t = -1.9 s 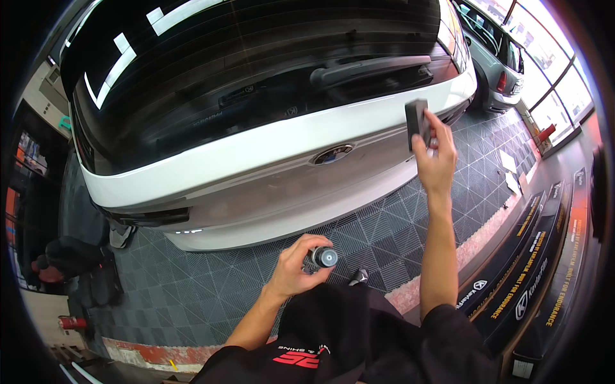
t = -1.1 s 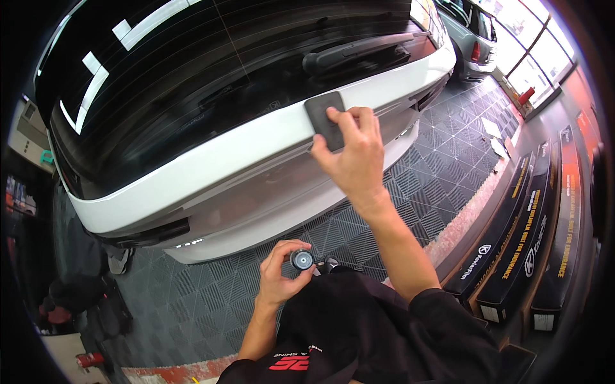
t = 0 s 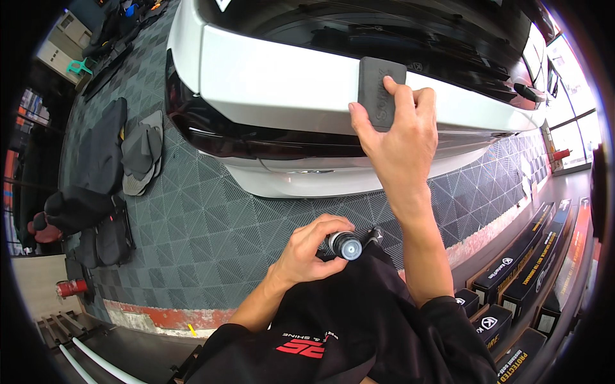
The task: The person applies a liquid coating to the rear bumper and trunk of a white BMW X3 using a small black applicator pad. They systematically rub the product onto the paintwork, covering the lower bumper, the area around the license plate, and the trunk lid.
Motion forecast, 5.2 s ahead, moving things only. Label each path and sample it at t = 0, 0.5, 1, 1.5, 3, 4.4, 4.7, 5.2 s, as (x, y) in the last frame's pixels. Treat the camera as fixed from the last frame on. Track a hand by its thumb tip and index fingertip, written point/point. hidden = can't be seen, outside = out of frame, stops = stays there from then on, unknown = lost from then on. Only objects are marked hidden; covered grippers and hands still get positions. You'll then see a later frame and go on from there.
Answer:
black applicator pad: (381, 91) (265, 63) (227, 49) (230, 73) (490, 113) (444, 133) (351, 126) (230, 104)
small coating bottle: (344, 246) (292, 252) (274, 258) (261, 258) (277, 244) (271, 229) (206, 232) (180, 239)
left hand: (345, 254)/(348, 226) (303, 257)/(293, 233) (286, 263)/(272, 242) (273, 265)/(257, 241) (294, 252)/(284, 229) (280, 237)/(277, 211) (216, 241)/(209, 217) (192, 251)/(184, 225)
right hand: (358, 111)/(386, 85) (242, 89)/(271, 61) (216, 71)/(232, 47) (245, 90)/(230, 73) (487, 123)/(495, 116) (426, 133)/(456, 139) (321, 125)/(368, 132) (223, 118)/(235, 103)

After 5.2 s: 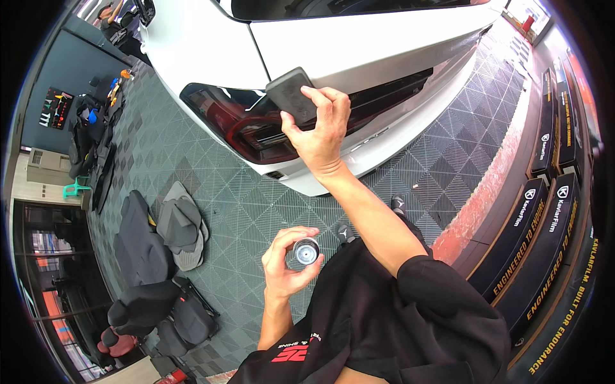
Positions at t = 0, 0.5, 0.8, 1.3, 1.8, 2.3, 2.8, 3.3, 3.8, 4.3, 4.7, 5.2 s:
black applicator pad: (293, 96) (413, 67) (452, 54) (394, 98) (346, 114) (410, 75) (471, 34) (459, 43) (465, 41) (418, 71) (328, 113) (415, 84)
small coating bottle: (306, 252) (329, 236) (362, 223) (350, 231) (324, 241) (356, 216) (405, 177) (429, 163) (426, 173) (388, 208) (328, 242) (304, 254)
left hand: (322, 256)/(306, 233) (343, 241)/(327, 219) (371, 229)/(360, 202) (362, 236)/(350, 209) (341, 247)/(331, 221) (370, 225)/(361, 199) (415, 189)/(411, 161) (437, 175)/(433, 148) (433, 184)/(429, 157) (393, 218)/(396, 189) (340, 250)/(335, 225) (318, 261)/(311, 238)
right hand: (287, 116)/(303, 88) (395, 77)/(424, 62) (444, 55)/(463, 52) (382, 107)/(406, 87) (338, 132)/(348, 104) (400, 91)/(422, 71) (466, 39)/(476, 34) (452, 51)/(467, 44) (460, 49)/(471, 43) (406, 84)/(426, 72) (315, 130)/(336, 110) (407, 93)/(421, 81)

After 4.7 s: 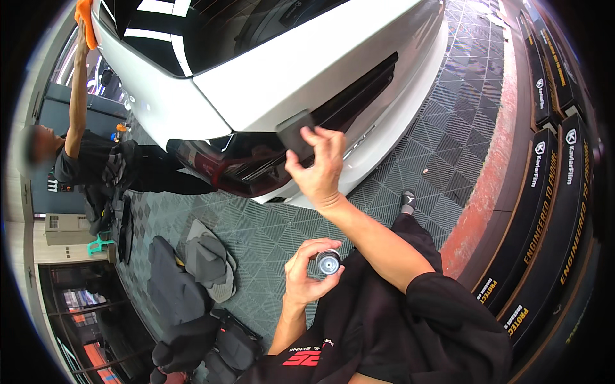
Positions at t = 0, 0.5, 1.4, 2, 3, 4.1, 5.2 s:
black applicator pad: (299, 135) (383, 74) (321, 127) (387, 80) (336, 130) (312, 161) (351, 121)
small coating bottle: (328, 262) (307, 276) (302, 278) (306, 274) (296, 272) (307, 272) (305, 268)
left hand: (343, 266)/(329, 245) (324, 280)/(309, 262) (317, 282)/(302, 264) (317, 279)/(300, 262) (315, 275)/(298, 257) (324, 277)/(309, 255) (323, 272)/(310, 252)
right hand: (292, 154)/(305, 131) (378, 87)/(388, 70) (314, 129)/(327, 125) (388, 71)/(389, 77) (335, 143)/(337, 120) (303, 175)/(322, 152) (341, 131)/(359, 114)

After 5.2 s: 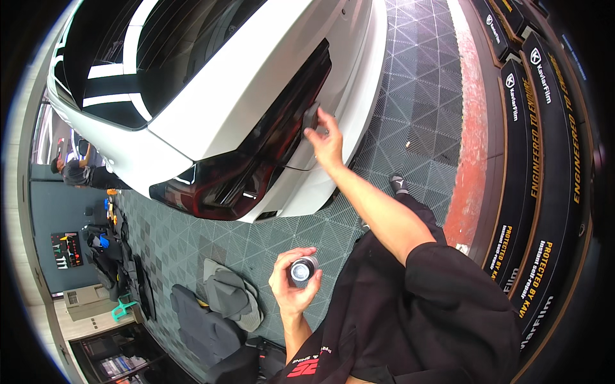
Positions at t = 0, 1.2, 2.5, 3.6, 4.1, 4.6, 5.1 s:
black applicator pad: (310, 119) (328, 31) outside outside outside outside outside
small coating bottle: (302, 270) (366, 160) (366, 78) outside outside outside outside
left hand: (322, 270)/(301, 253) (383, 170)/(364, 139) (380, 89)/(366, 63) (417, 5)/outside outside outside outside
right hand: (304, 132)/(316, 109) (322, 39)/(319, 26) outside outside outside outside outside

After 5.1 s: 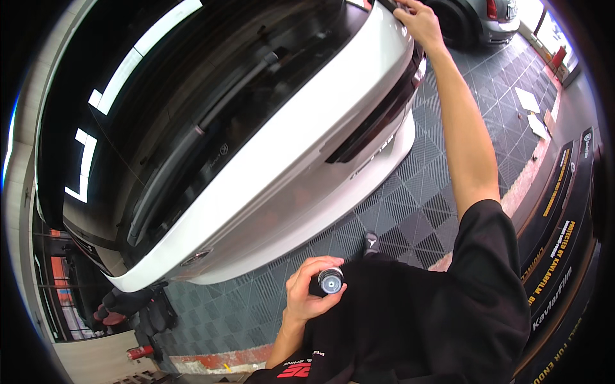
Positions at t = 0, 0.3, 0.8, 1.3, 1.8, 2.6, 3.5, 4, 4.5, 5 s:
black applicator pad: (394, 5) (391, 34) (260, 166) (322, 120) (395, 15) (383, 85) (295, 178) (264, 135) (237, 110) (209, 130)
small coating bottle: (331, 281) (337, 289) (297, 314) (295, 301) (339, 270) (330, 285) (286, 302) (287, 306) (284, 309) (278, 310)
left hand: (345, 283)/(332, 263) (347, 292)/(341, 269) (313, 316)/(302, 299) (311, 304)/(296, 286) (358, 271)/(341, 251) (346, 285)/(332, 267) (299, 301)/(280, 290) (302, 307)/(282, 294) (298, 308)/(276, 299) (291, 312)/(267, 301)
right hand: (397, 13)/outside (391, 46)/(397, 27) (259, 191)/(260, 169) (331, 142)/(326, 119) (399, 26)/(399, 11) (371, 102)/(389, 87) (280, 186)/(309, 170) (279, 158)/(258, 96) (257, 119)/(234, 74) (215, 189)/(211, 67)

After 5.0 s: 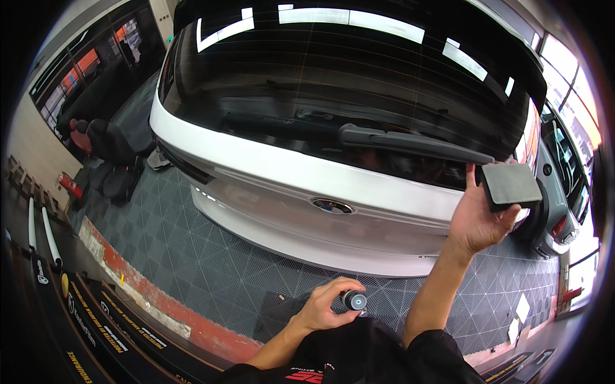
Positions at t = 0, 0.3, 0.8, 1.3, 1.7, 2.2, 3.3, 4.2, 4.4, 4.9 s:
black applicator pad: (510, 186) (526, 204) (514, 182) (460, 220) (464, 222) (518, 208) (357, 212) (504, 220) (506, 223) (447, 236)
small coating bottle: (354, 300) (351, 298) (344, 300) (343, 294) (359, 291) (394, 293) (270, 305) (358, 312) (368, 311) (394, 305)
left hand: (359, 309)/(359, 286) (354, 308)/(358, 285) (346, 309)/(349, 287) (353, 304)/(354, 280) (366, 303)/(370, 280) (397, 304)/(405, 282) (281, 316)/(282, 295) (362, 321)/(368, 300) (372, 320)/(379, 299) (395, 316)/(408, 295)
right hand: (520, 211)/(519, 167) (526, 237)/(537, 182) (520, 204)/(519, 172) (446, 229)/(472, 200) (448, 230)/(473, 220) (513, 210)/(519, 209) (335, 212)/(358, 217) (496, 219)/(511, 220) (501, 223)/(513, 218) (434, 241)/(453, 230)

